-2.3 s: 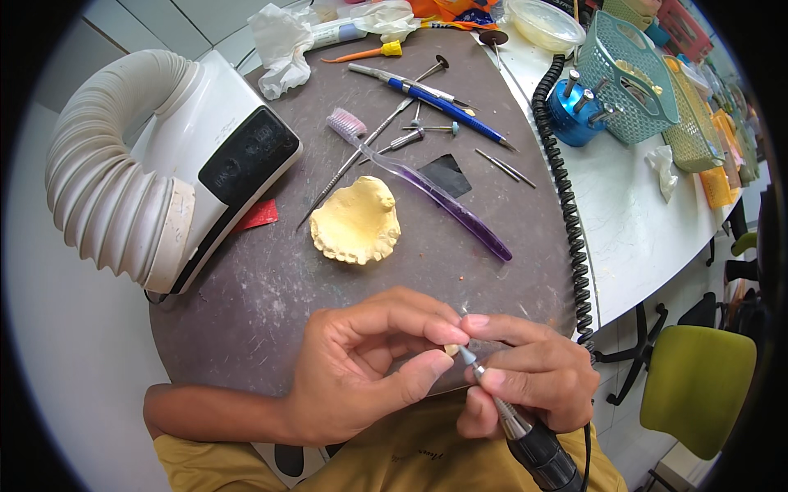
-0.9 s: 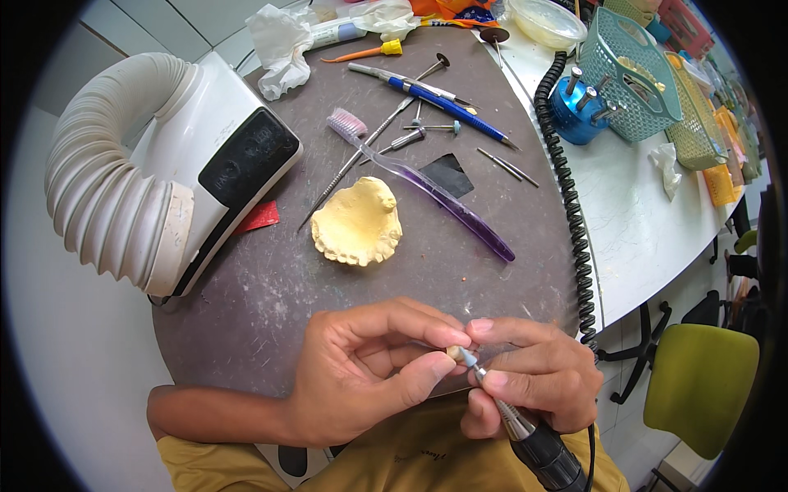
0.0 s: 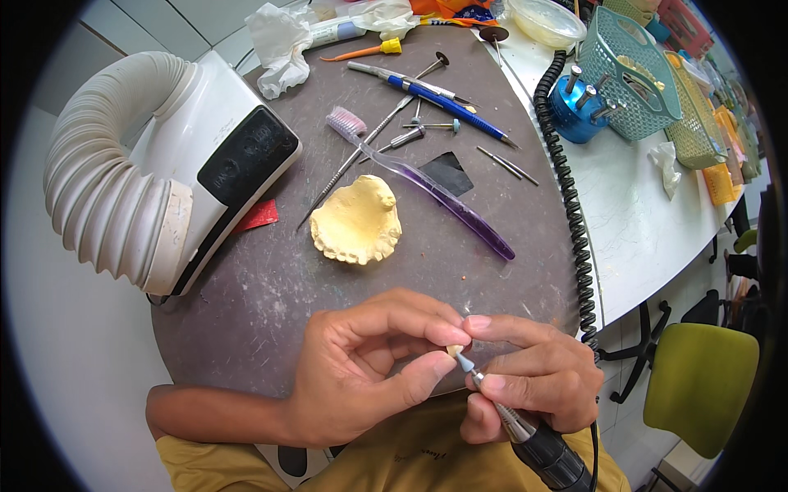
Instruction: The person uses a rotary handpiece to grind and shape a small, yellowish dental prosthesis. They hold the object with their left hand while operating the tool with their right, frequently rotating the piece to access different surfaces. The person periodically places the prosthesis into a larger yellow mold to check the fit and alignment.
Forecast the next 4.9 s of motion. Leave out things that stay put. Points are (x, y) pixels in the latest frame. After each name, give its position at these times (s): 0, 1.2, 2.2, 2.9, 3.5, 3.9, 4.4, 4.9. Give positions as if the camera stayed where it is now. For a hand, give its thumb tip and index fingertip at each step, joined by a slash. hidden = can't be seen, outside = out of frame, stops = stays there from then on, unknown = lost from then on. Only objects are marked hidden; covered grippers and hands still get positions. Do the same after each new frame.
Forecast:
small yellowish dental prosthesis: (454, 351) (455, 324) (442, 338) (442, 337) (443, 343) (440, 339) stops
black and silver rotary handpiece: (529, 439) (527, 440) (518, 440) (519, 437) (516, 442) (520, 437) (520, 439) (513, 441)
left hand: (441, 363)/(454, 338) (440, 345)/(444, 300) (439, 358)/(422, 323) (440, 357)/(423, 321) (439, 362)/(424, 327) (438, 354)/(418, 322) (438, 358)/(418, 326) (435, 353)/(422, 327)
right hand: (451, 396)/(489, 376) (460, 386)/(494, 376) (447, 393)/(476, 376) (445, 391)/(479, 374) (445, 398)/(473, 380) (447, 391)/(479, 374) (448, 394)/(474, 379) (452, 390)/(475, 381)

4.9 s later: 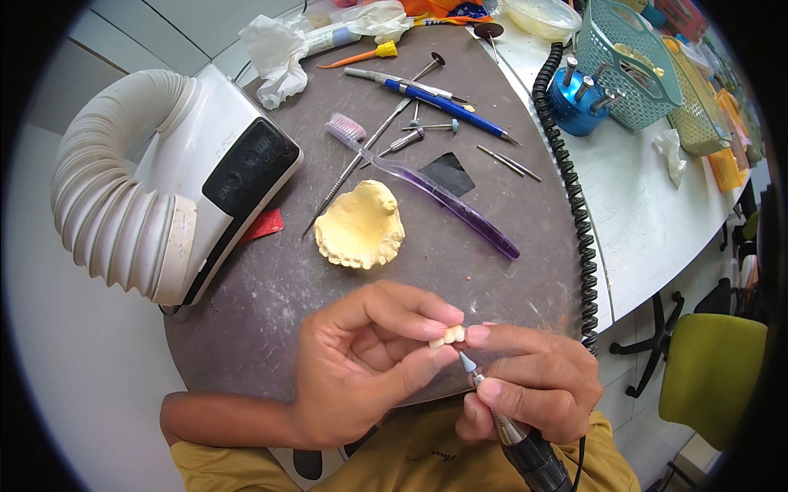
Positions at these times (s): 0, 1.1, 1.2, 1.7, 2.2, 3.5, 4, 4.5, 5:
small yellowish dental prosthesis: (448, 337) (469, 357) stops
black and silver rotary handpiece: (520, 443) (538, 438) stops
left hand: (441, 356)/(427, 330) (458, 373)/(480, 342) (457, 372)/(481, 342) (459, 375)/(483, 345) stops
right hand: (459, 392)/(481, 383) (471, 392)/(501, 381) stops

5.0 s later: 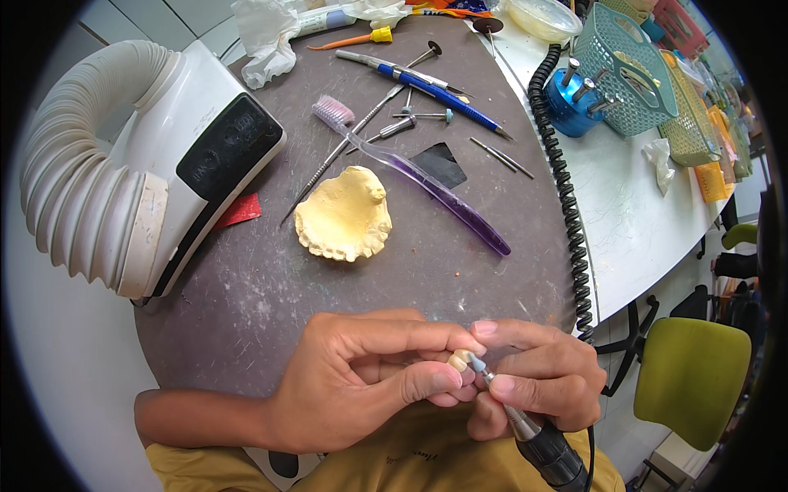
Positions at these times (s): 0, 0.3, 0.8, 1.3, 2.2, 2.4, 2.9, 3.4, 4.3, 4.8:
black and silver rotary handpiece: (534, 439) (540, 439) (534, 440) (541, 438) (552, 436) (544, 441) (539, 439) (532, 442) (545, 435) (533, 436)
left hand: (451, 379)/(470, 346) (451, 379)/(474, 346) (448, 378)/(468, 349) (449, 374)/(473, 345) (440, 369)/(448, 339) (441, 373)/(448, 343) (442, 371)/(455, 343) (445, 377)/(453, 351) (442, 360)/(461, 339) (441, 359)/(460, 347)
right hand: (457, 396)/(492, 379) (460, 402)/(494, 381) (455, 406)/(491, 383) (465, 399)/(500, 380) (471, 397)/(527, 380) (461, 405)/(513, 390) (464, 403)/(505, 385) (456, 400)/(492, 387) (462, 396)/(509, 380) (458, 398)/(495, 382)

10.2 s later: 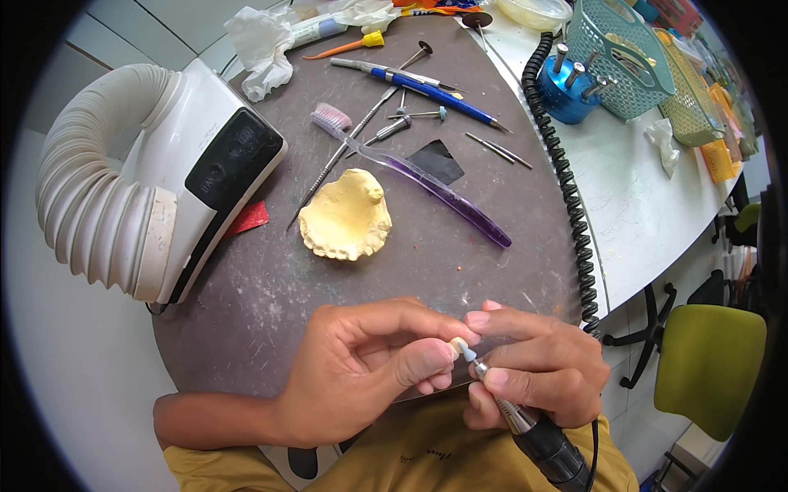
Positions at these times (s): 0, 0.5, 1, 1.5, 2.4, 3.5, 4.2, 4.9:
black and silver rotary handpiece: (530, 429) (529, 428) (525, 430) (535, 430) (534, 428) (530, 428) (528, 428) (570, 416)

